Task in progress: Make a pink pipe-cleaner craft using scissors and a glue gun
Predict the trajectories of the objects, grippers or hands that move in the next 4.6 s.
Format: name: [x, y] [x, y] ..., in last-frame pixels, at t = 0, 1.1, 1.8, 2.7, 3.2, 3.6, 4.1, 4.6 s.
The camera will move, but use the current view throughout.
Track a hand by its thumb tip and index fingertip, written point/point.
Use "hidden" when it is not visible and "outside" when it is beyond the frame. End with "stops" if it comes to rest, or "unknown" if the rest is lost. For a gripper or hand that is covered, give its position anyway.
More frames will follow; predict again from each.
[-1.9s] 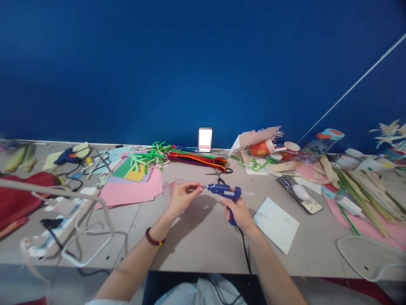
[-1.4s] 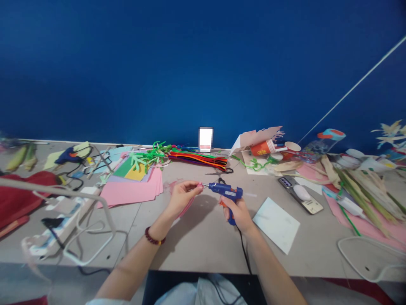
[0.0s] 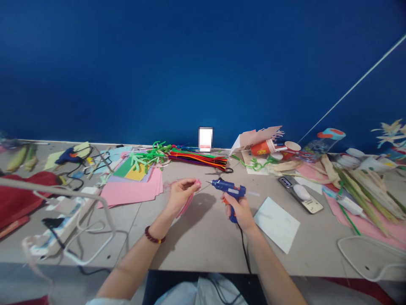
blue hot glue gun: [231, 190] [288, 221] [289, 225] stops
pink pipe-cleaner craft: [195, 187] [191, 193] [195, 196] [199, 200] [199, 200] [203, 191] stops
left hand: [201, 184]/[199, 181] [196, 181]/[196, 181] [203, 189]/[202, 186] [205, 195]/[206, 194] [206, 195]/[206, 193] [207, 192]/[206, 189] stops
right hand: [225, 193]/[222, 199] [290, 218]/[287, 232] [229, 195]/[223, 190] [207, 196]/[204, 195] [208, 195]/[203, 194] [208, 191]/[208, 190] stops

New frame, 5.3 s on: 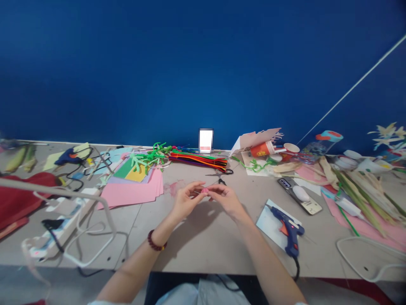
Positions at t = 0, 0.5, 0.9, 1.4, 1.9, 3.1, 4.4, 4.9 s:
pink pipe-cleaner craft: [204, 192] [206, 194] [204, 194] [198, 198] [202, 195] [202, 200] [206, 189] [206, 189]
left hand: [207, 193]/[206, 185] [208, 195]/[206, 186] [207, 192]/[206, 189] [203, 190]/[202, 188] [204, 190]/[203, 182] [207, 191]/[208, 194] [206, 192]/[205, 185] [204, 192]/[205, 188]

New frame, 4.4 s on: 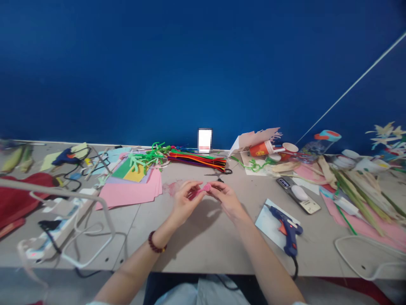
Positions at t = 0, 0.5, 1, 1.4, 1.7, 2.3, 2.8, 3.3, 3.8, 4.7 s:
right hand: [210, 188]/[209, 184] [207, 191]/[205, 184] [206, 193]/[204, 189] [209, 191]/[206, 186] [208, 192]/[208, 190] [207, 191]/[207, 190] [207, 192]/[207, 191] [209, 189]/[207, 191] [207, 190]/[203, 192] [209, 189]/[206, 188]

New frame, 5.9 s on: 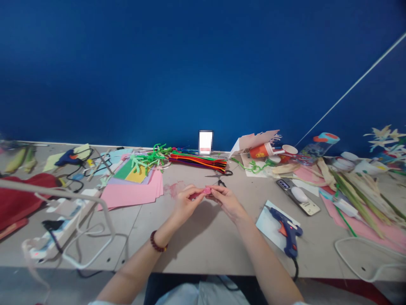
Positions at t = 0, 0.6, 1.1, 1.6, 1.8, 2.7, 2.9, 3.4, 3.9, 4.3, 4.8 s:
left hand: [206, 193]/[207, 193] [206, 195]/[207, 195] [207, 196]/[207, 196] [206, 195]/[206, 195] [207, 196]/[209, 195] [206, 193]/[203, 201] [206, 193]/[204, 202] [205, 191]/[204, 198] [206, 193]/[205, 200] [206, 192]/[204, 198] [208, 197]/[205, 205]
right hand: [211, 191]/[207, 187] [208, 195]/[208, 192] [209, 196]/[208, 192] [210, 196]/[208, 190] [210, 195]/[207, 191] [211, 193]/[207, 189] [209, 194]/[206, 190] [210, 191]/[206, 186] [208, 195]/[205, 191] [208, 197]/[205, 188] [208, 200]/[204, 196]

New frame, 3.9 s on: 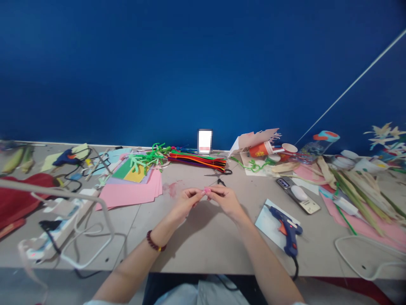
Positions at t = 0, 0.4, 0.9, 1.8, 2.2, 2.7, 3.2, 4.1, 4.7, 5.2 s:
pink pipe-cleaner craft: [206, 192] [205, 191] [206, 198] [206, 193] [204, 195] [203, 196] [198, 203] [196, 204] [197, 203] [199, 200]

